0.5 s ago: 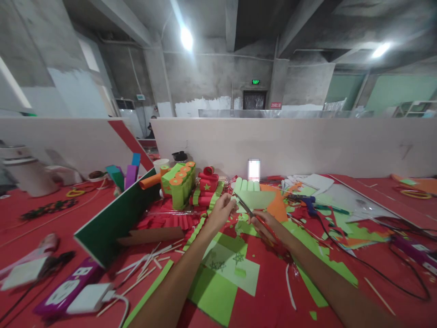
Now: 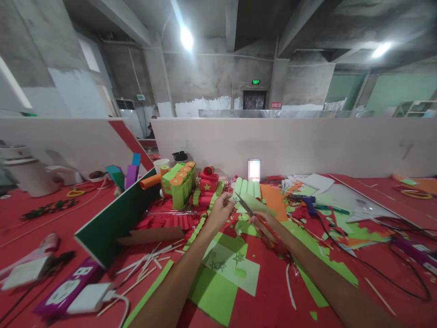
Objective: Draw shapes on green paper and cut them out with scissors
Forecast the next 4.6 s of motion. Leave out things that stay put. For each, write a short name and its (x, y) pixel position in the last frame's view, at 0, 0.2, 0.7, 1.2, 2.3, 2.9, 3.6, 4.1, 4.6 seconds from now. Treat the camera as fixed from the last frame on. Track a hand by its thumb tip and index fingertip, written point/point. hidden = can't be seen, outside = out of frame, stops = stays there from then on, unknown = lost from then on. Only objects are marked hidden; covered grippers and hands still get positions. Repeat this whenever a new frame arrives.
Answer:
light green paper piece: (254, 204) (249, 205) (248, 205) (248, 205) (248, 208) stops
right hand: (250, 216)/(250, 225) (250, 219)/(251, 227) (254, 218)/(253, 228) (254, 218)/(252, 226) (256, 222)/(255, 228) (255, 225)/(256, 228) (253, 224)/(256, 228) stops

